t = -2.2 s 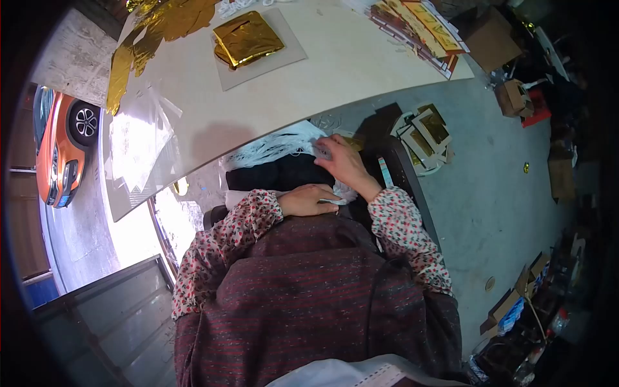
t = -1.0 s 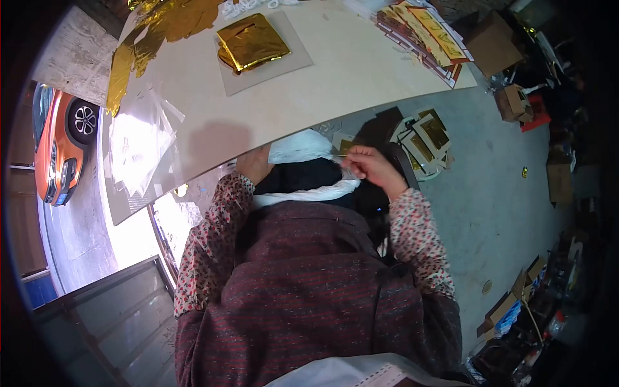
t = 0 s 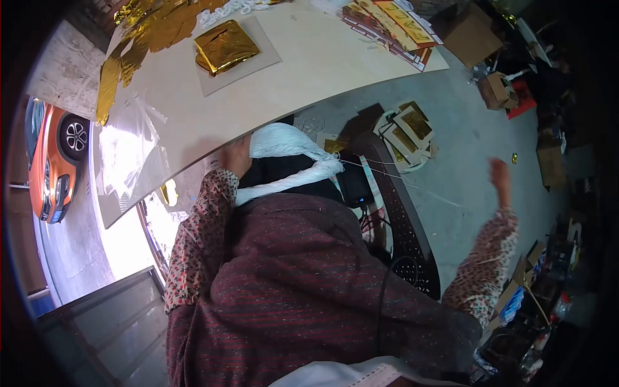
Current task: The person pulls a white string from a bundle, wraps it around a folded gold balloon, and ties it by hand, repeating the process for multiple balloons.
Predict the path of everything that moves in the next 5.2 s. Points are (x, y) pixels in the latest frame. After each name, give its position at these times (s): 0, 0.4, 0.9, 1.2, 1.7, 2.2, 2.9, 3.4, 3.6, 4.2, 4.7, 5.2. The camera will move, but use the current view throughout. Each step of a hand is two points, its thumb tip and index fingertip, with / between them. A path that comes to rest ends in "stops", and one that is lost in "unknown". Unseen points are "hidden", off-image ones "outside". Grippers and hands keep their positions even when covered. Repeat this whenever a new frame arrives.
large bundle of white strings: (288, 141) (286, 140) (291, 142) (306, 230) stops
thin white string: (401, 176) (346, 164) (529, 158) (509, 131) (193, 124) (148, 341) (241, 285) (242, 277) (239, 253) (250, 249) (245, 223) (246, 218)
left hand: (245, 154)/(249, 128) (246, 153)/(250, 130) (257, 158)/(255, 132) (329, 166)/(331, 118) (139, 223)/(157, 234) (159, 362)/(136, 323) (250, 278)/(251, 273) (218, 265)/(226, 264) (238, 267)/(245, 264) (228, 255)/(236, 247) (252, 246)/(260, 241) (265, 239)/(268, 233)
right hand: (492, 165)/(490, 163) (354, 165)/(355, 166) (583, 183)/(581, 178) (517, 135)/(515, 136) (239, 43)/(175, 45) (183, 365)/(181, 355) (253, 317)/(246, 315) (259, 290)/(243, 291) (253, 262)/(235, 256) (269, 249)/(240, 242) (263, 241)/(229, 229) (262, 233)/(228, 220)

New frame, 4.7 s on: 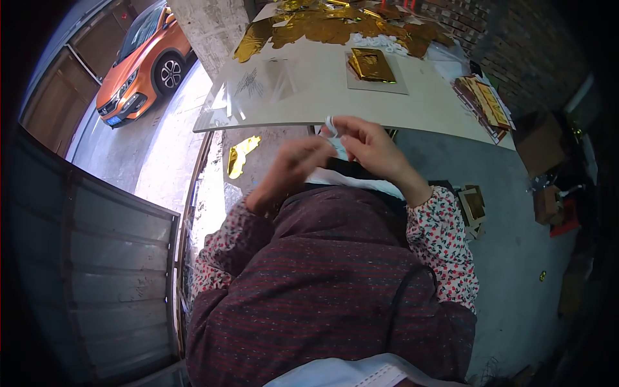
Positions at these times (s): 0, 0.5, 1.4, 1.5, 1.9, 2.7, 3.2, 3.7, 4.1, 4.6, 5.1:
large bundle of white strings: (353, 181) (353, 181) (353, 181) (353, 181) (353, 181) (353, 181) (353, 181) (353, 181) (353, 181) (353, 181) (377, 146)
thin white string: (333, 131) (337, 126) (349, 136) (346, 140) (350, 146) (358, 144) (367, 86) (348, 36) (356, 35) hidden hidden
left hand: (324, 152)/(329, 156) (336, 150)/(336, 155) (311, 135)/(321, 128) (330, 141)/(340, 125) (346, 149)/(352, 133) (355, 147)/(356, 148) (362, 88)/(359, 89) (345, 31)/(345, 35) (353, 36)/(352, 36) (352, 29)/(354, 26) (362, 167)/(363, 164)
right hand: (339, 142)/(323, 128) (345, 130)/(331, 116) (360, 141)/(347, 137) (356, 146)/(343, 141) (356, 158)/(346, 148) (363, 152)/(361, 146) (376, 90)/(380, 87) (395, 37)/(394, 38) (399, 44)/(397, 43) (407, 43)/(406, 39) (429, 132)/(426, 128)

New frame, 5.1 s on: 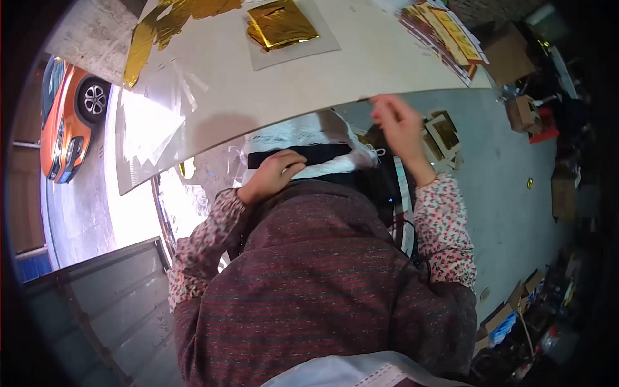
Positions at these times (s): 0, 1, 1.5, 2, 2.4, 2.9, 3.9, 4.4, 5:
large bundle of white strings: (314, 134) (349, 140) (337, 131) (335, 131) (334, 129) (334, 131) (335, 135) (335, 132) (318, 148)
thin white string: hidden hidden hidden (390, 149) (422, 146) (480, 226) (416, 205) (422, 168) (556, 182)
left hand: (303, 167)/(304, 160) (325, 95)/(321, 75) (297, 155)/(303, 142) (322, 170)/(326, 163) (328, 179)/(331, 171) (333, 180)/(336, 173) (337, 178)/(338, 172) (332, 177)/(338, 171) (354, 166)/(361, 152)
right hand: (380, 106)/(373, 100) (357, 200)/(359, 195) (381, 140)/(378, 134) (400, 139)/(405, 149) (465, 131)/(464, 136) (574, 259)/(575, 254) (445, 207)/(439, 213) (476, 159)/(472, 160) (589, 159)/(584, 141)

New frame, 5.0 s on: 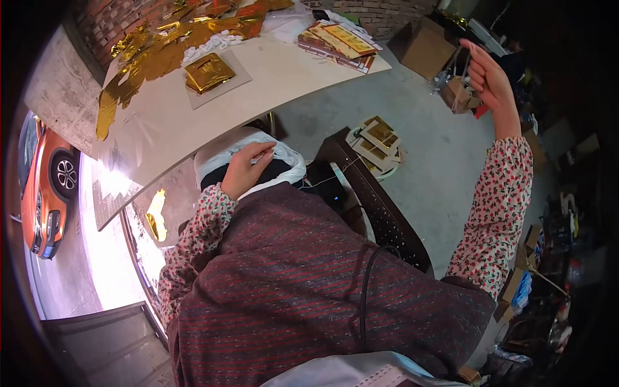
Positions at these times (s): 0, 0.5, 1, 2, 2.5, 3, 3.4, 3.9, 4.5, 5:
thin white string: (458, 92) (211, 26) (74, 117) (166, 151) (182, 162) (161, 136) (170, 111) (199, 175) (110, 136) (146, 145)
left hand: (270, 156)/(274, 144) (237, 95)/(202, 33) (83, 271)/(90, 267) (127, 259)/(137, 262) (154, 173)/(144, 144) (134, 221)/(140, 215) (149, 237)/(136, 212) (97, 167)/(106, 165) (119, 140)/(145, 139) (133, 287)/(139, 287)
right hand: (474, 50)/(462, 42) outside unknown

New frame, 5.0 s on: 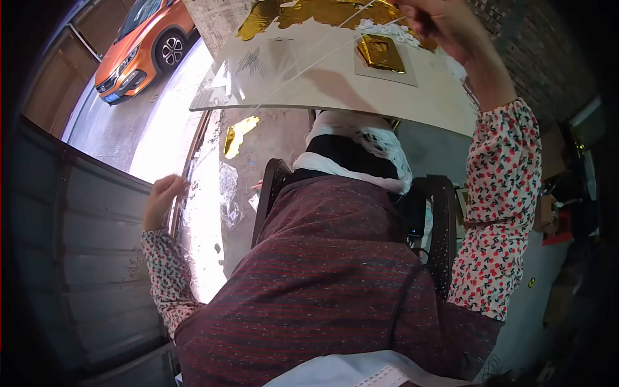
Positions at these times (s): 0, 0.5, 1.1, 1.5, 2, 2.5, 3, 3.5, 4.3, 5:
thin white string: (300, 70) (285, 142) (365, 129) (359, 139) (361, 160) (358, 160) (361, 168) (377, 146) (369, 147) (388, 108)
left hand: (181, 180)/(187, 184) (255, 76)/(315, 93) (349, 133)/(346, 138) (347, 127)/(346, 129) (346, 170)/(351, 168) (347, 156)/(354, 157) (356, 164)/(356, 164) (374, 165)/(372, 170) (374, 131)/(387, 136) (384, 108)/(386, 102)
right hand: outside (291, 116)/(288, 109) (385, 124)/(374, 118) (367, 144)/(359, 148) (374, 155)/(359, 156) (369, 164)/(357, 157) (360, 164)/(349, 163) (386, 151)/(372, 147) (376, 148)/(364, 138) (392, 142)/(389, 116)

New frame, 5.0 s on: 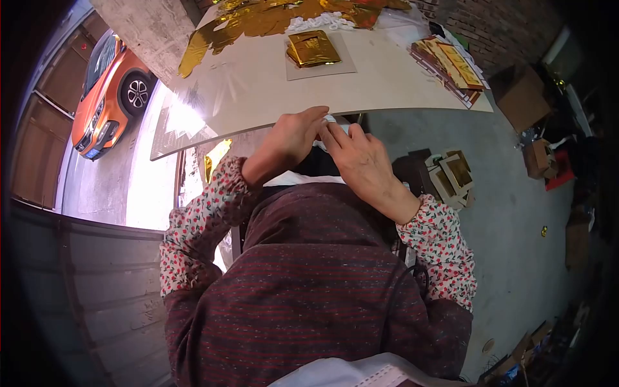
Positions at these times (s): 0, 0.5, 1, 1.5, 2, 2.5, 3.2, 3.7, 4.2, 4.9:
large bundle of white strings: (309, 178) (309, 178) (309, 178) (309, 178) (309, 178) (343, 142) (348, 140) (347, 139) stops
thin white string: (327, 120) (334, 57) (332, 13) hidden hidden hidden hidden hidden hidden hidden
thin white string: hidden hidden hidden hidden hidden hidden (434, 200) (417, 214) (396, 183) (382, 194)
left hand: (321, 122)/(325, 114) (336, 47)/(333, 49) (328, 17)/(327, 14) (334, 12)/(336, 8) (320, 107)/(327, 99) (322, 174)/(322, 173) (324, 178)/(324, 176) stops
right hand: (339, 153)/(328, 128) (353, 82)/(348, 63) (382, 69)/(379, 61) (381, 78)/(374, 75) (381, 148)/(381, 144) (375, 183)/(368, 178) (503, 196)/(503, 197) (483, 193)/(483, 188) (393, 186)/(390, 189) (383, 199)/(381, 203)

